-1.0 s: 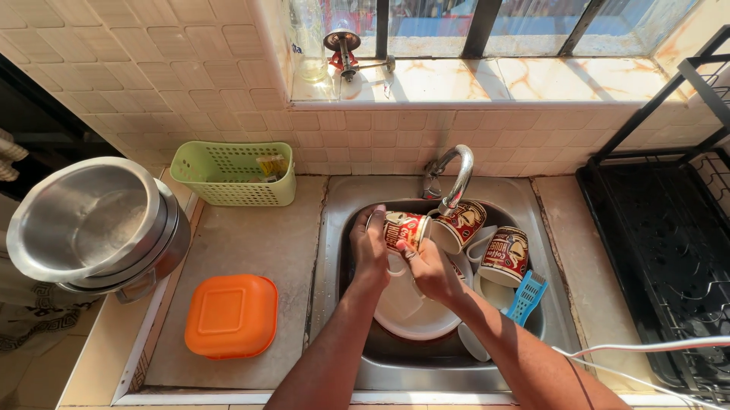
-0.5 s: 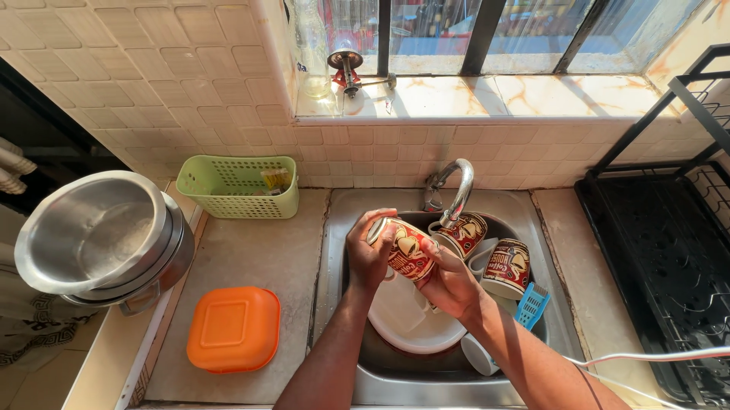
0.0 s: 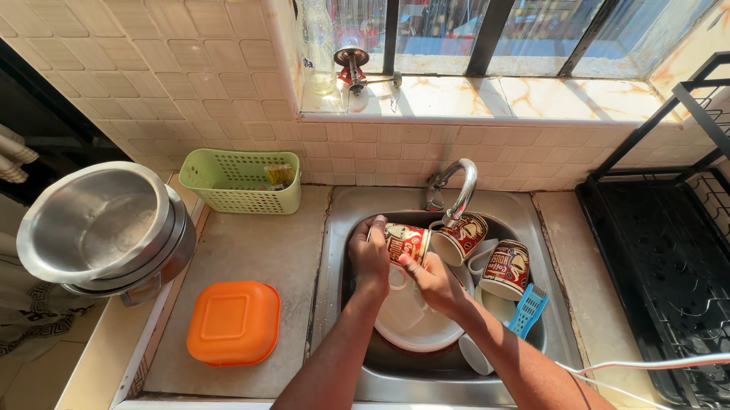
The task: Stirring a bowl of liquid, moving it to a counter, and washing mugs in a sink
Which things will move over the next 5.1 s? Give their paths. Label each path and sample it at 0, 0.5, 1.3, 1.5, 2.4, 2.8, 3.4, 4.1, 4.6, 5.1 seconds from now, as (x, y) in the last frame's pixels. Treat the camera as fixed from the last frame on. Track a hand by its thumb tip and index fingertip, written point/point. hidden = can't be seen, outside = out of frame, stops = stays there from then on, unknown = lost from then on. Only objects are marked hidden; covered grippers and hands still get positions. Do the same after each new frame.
left hand: (380, 219)/(388, 220) (388, 219)/(399, 219) (386, 220)/(400, 218) (390, 217)/(404, 225) (382, 220)/(395, 222) (382, 226)/(395, 216) (386, 212)/(399, 219) (394, 218)/(397, 222) (392, 217)/(397, 223) (392, 216)/(398, 229)
right hand: (389, 246)/(395, 271) (395, 255)/(388, 255) (396, 254)/(394, 249) (394, 272)/(398, 281) (397, 271)/(401, 280) (413, 248)/(404, 238) (399, 257)/(405, 255) (396, 260)/(387, 246) (392, 255)/(393, 254) (391, 269)/(389, 267)

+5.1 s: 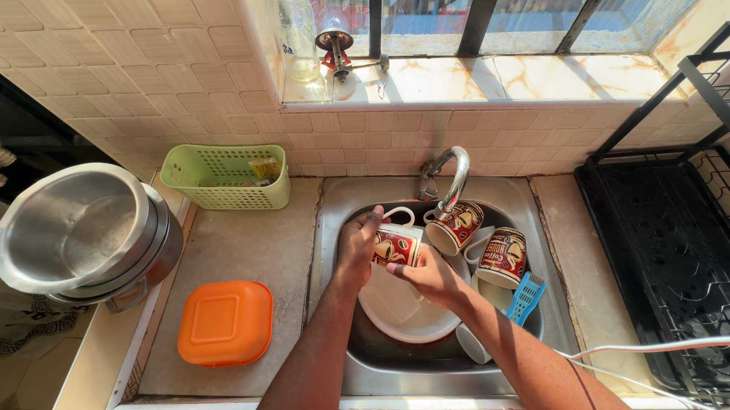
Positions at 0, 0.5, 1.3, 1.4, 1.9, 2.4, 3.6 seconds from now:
right hand: (381, 265)/(380, 262) (388, 252)/(386, 256) (391, 255)/(391, 252) (379, 242)/(392, 265) (417, 222)/(400, 231) (388, 243)/(387, 252) (390, 251)/(386, 250)

